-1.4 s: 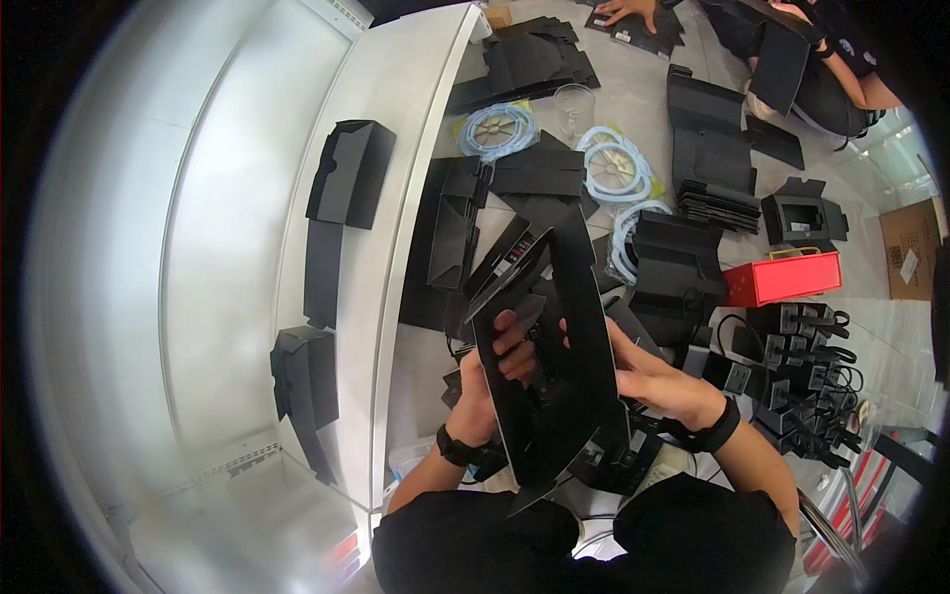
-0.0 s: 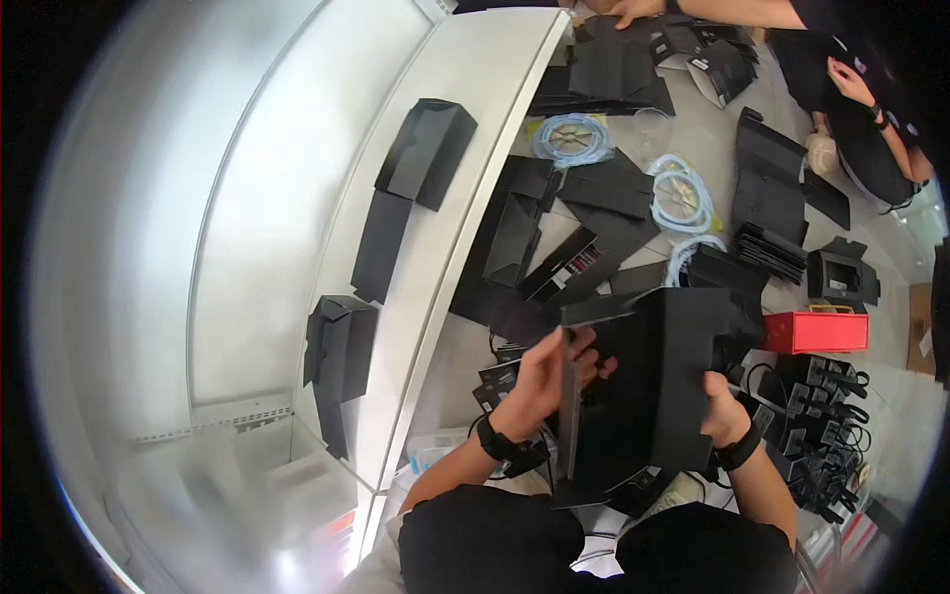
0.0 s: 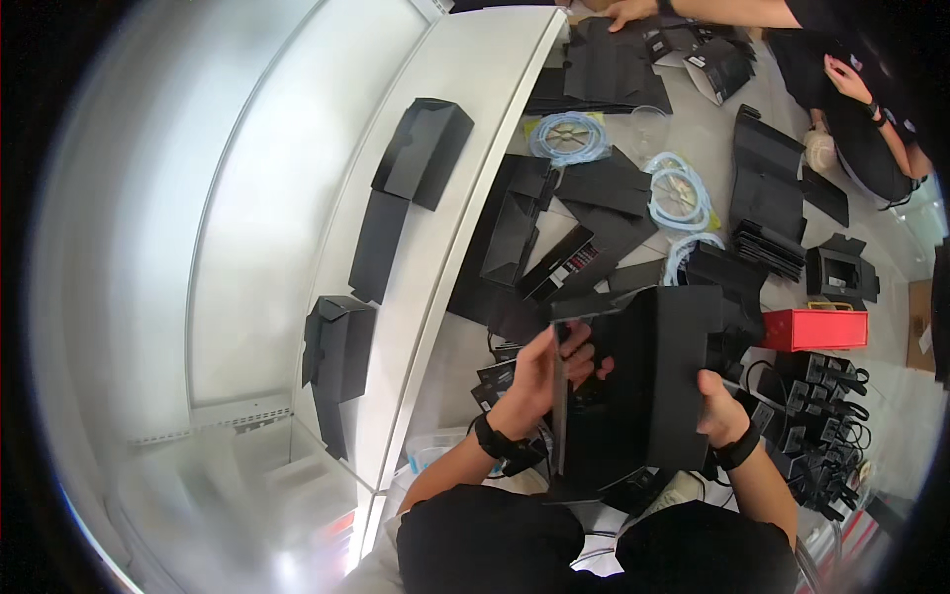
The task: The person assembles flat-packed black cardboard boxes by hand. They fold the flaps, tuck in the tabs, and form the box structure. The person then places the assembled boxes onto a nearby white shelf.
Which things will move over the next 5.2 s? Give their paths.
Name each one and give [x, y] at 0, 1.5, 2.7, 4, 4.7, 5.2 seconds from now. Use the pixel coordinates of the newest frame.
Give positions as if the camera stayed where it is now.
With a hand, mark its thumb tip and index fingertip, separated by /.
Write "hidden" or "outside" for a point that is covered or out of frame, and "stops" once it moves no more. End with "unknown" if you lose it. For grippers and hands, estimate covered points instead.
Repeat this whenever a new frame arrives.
black cardboard box: [635, 386] [611, 360] [604, 444] [546, 467] [587, 430] [590, 444]
left hand: [554, 324]/[569, 327] [546, 301]/[575, 301] [563, 432]/[586, 385] [552, 387]/[564, 393] [540, 340]/[545, 339] [549, 350]/[552, 344]
right hand: [701, 372]/[651, 360] [655, 350]/[652, 301] [595, 413]/[586, 382] [617, 494]/[606, 442] [651, 482]/[670, 390] [674, 501]/[672, 423]

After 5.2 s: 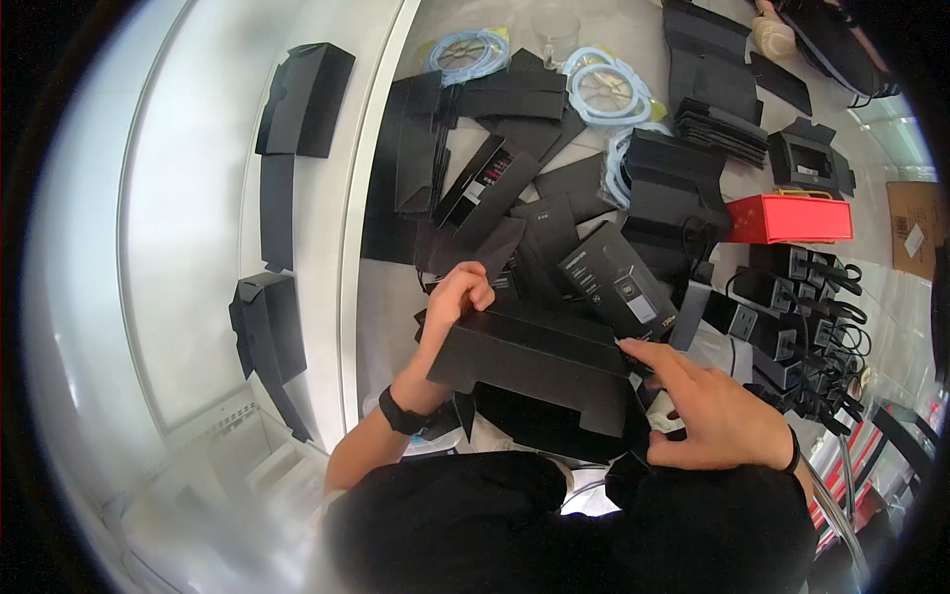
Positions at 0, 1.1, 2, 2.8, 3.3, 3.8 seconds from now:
black cardboard box: [539, 379] [593, 357] [578, 351] [563, 338] stops
left hand: [477, 277]/[481, 270] [544, 404]/[572, 317] [536, 362]/[552, 308] [529, 323]/[540, 300] [532, 327]/[541, 301] [534, 331]/[545, 306]
right hand: [651, 437]/[632, 342] [659, 327]/[647, 283] [638, 349]/[629, 276] [626, 336]/[619, 293] [620, 353]/[620, 326] [623, 374]/[622, 348]

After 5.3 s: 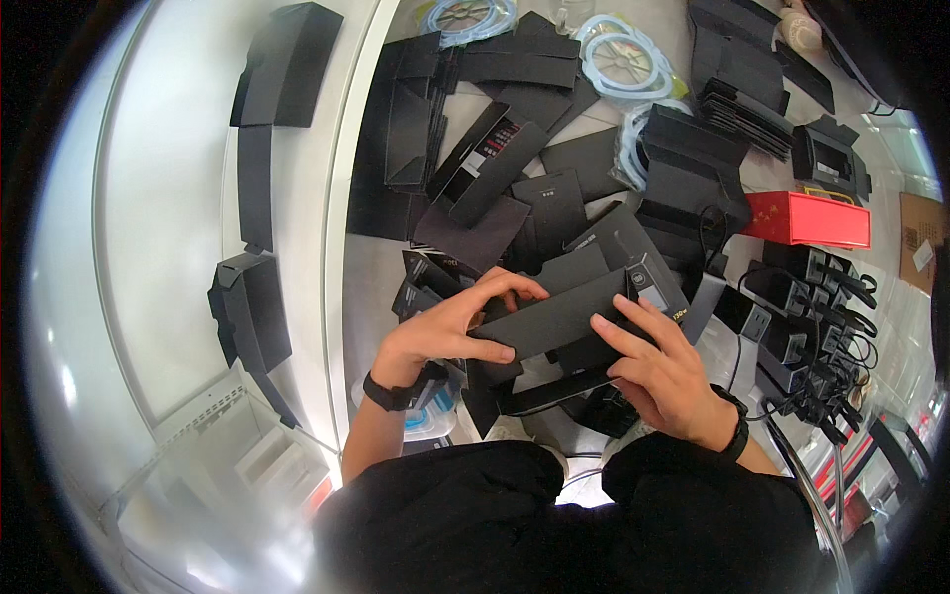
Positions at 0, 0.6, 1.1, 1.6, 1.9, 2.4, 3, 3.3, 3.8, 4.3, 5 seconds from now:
black cardboard box: [561, 334] [559, 335] [560, 337] [562, 336] [562, 339] [564, 353] [576, 342] [594, 328] [610, 323] [602, 315] [610, 305]
left hand: [515, 365]/[542, 298] [513, 360]/[542, 300] [516, 350]/[539, 293] [489, 387]/[527, 323] [498, 403]/[486, 363] [503, 381]/[484, 353] [543, 387]/[559, 313] [573, 378]/[576, 301] [570, 361]/[575, 290] [575, 360]/[570, 258] [570, 351]/[605, 280]
right hand: [617, 382]/[616, 367] [621, 387]/[618, 375] [627, 391]/[624, 379] [616, 375]/[621, 351] [614, 377]/[615, 357] [619, 417]/[620, 409] [619, 389]/[620, 375] [630, 359]/[641, 339] [616, 341]/[664, 278] [604, 317]/[635, 258] [617, 317]/[647, 256]

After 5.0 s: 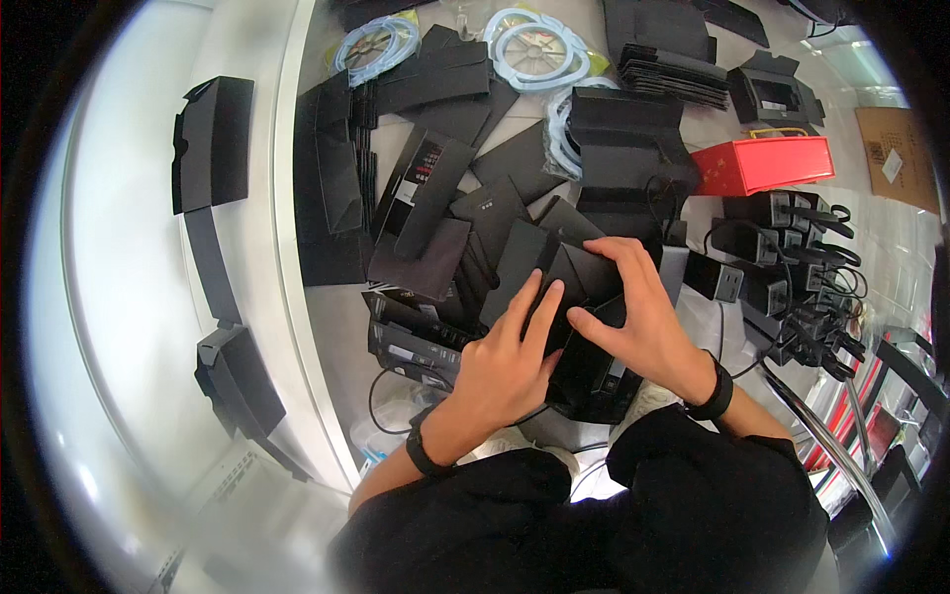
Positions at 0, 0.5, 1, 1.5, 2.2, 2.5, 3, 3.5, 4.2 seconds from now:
black cardboard box: [567, 304] [565, 299] [561, 298] [553, 295] [549, 300] [547, 305] [548, 310] stops
left hand: [541, 357]/[555, 282] [542, 352]/[547, 274] [537, 332]/[541, 282] [533, 333]/[539, 280] [521, 335]/[530, 274] [519, 336]/[529, 276] [517, 335]/[528, 275] [529, 329]/[523, 266] [517, 317]/[511, 263]
right hand: [576, 315]/[593, 247] [572, 317]/[585, 252] [558, 324]/[581, 255] [555, 321]/[571, 255] [574, 345]/[568, 302] [578, 345]/[573, 302] [588, 346]/[578, 300] [590, 363]/[557, 324] [596, 365]/[565, 328]

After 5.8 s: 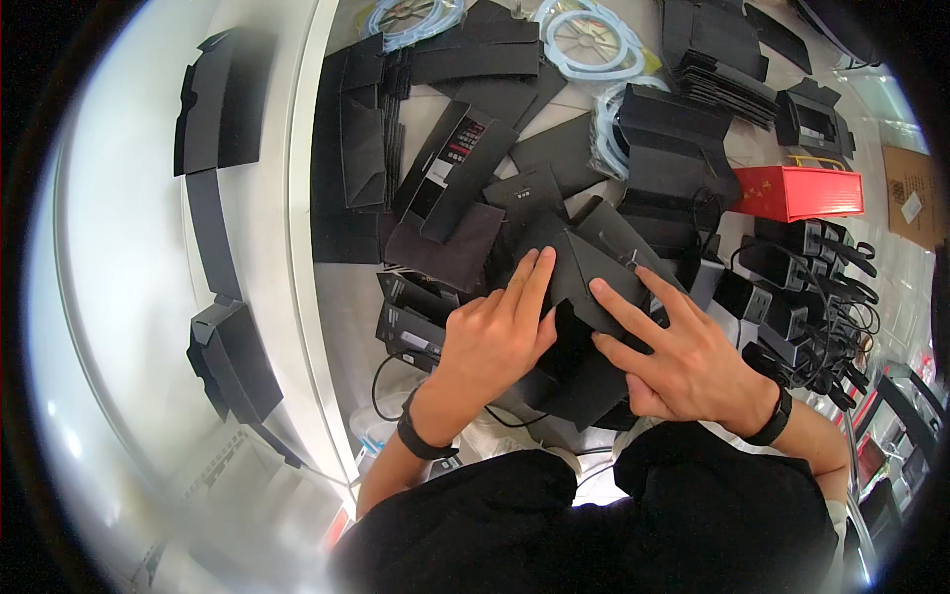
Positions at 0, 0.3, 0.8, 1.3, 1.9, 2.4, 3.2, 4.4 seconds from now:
left hand: [545, 310]/[544, 249] [538, 307]/[539, 247] [538, 299]/[536, 261] [532, 296]/[531, 268] [533, 295]/[534, 252] [536, 301]/[532, 247] [550, 318]/[548, 248] [547, 316]/[505, 241]
right hand: [630, 373]/[613, 342] [628, 373]/[609, 342] [587, 355]/[598, 268] [580, 321]/[604, 255] [583, 326]/[591, 268] [585, 329]/[564, 271] [585, 316]/[596, 264] [622, 330]/[594, 293]

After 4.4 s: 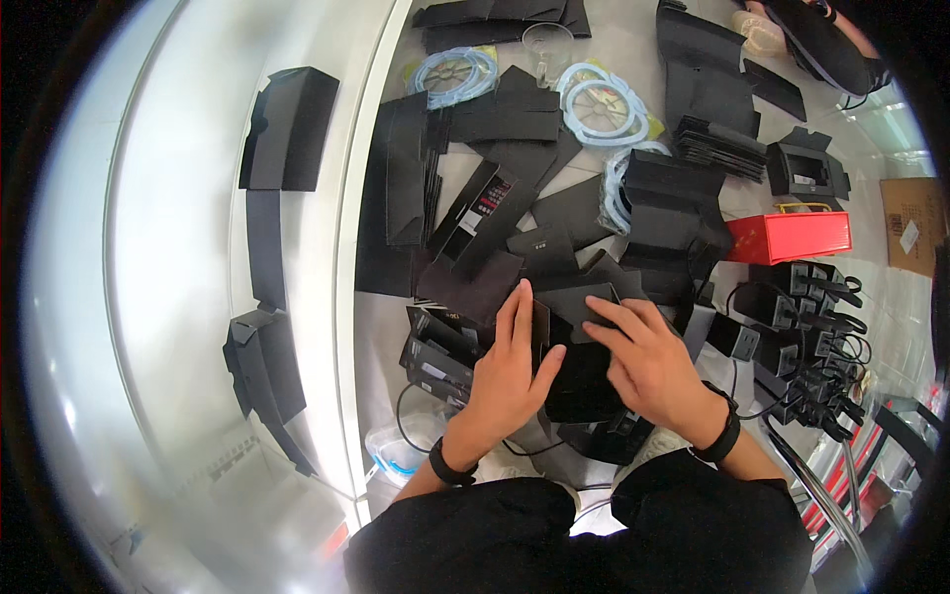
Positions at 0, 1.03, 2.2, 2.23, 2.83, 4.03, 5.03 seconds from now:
black cardboard box: [579, 345] [589, 371] [588, 358] [587, 357] [577, 331] [567, 355] [573, 355]
left hand: [553, 348]/[522, 283] [557, 340]/[552, 315] [576, 329]/[572, 287] [580, 328]/[572, 285] [574, 335]/[532, 287] [555, 302]/[486, 216] [549, 399]/[524, 260]
right hand: [617, 361]/[593, 328] [608, 432]/[607, 398] [600, 392]/[605, 325] [597, 392]/[603, 324] [574, 380]/[597, 293] [566, 357]/[573, 251] [578, 354]/[595, 272]

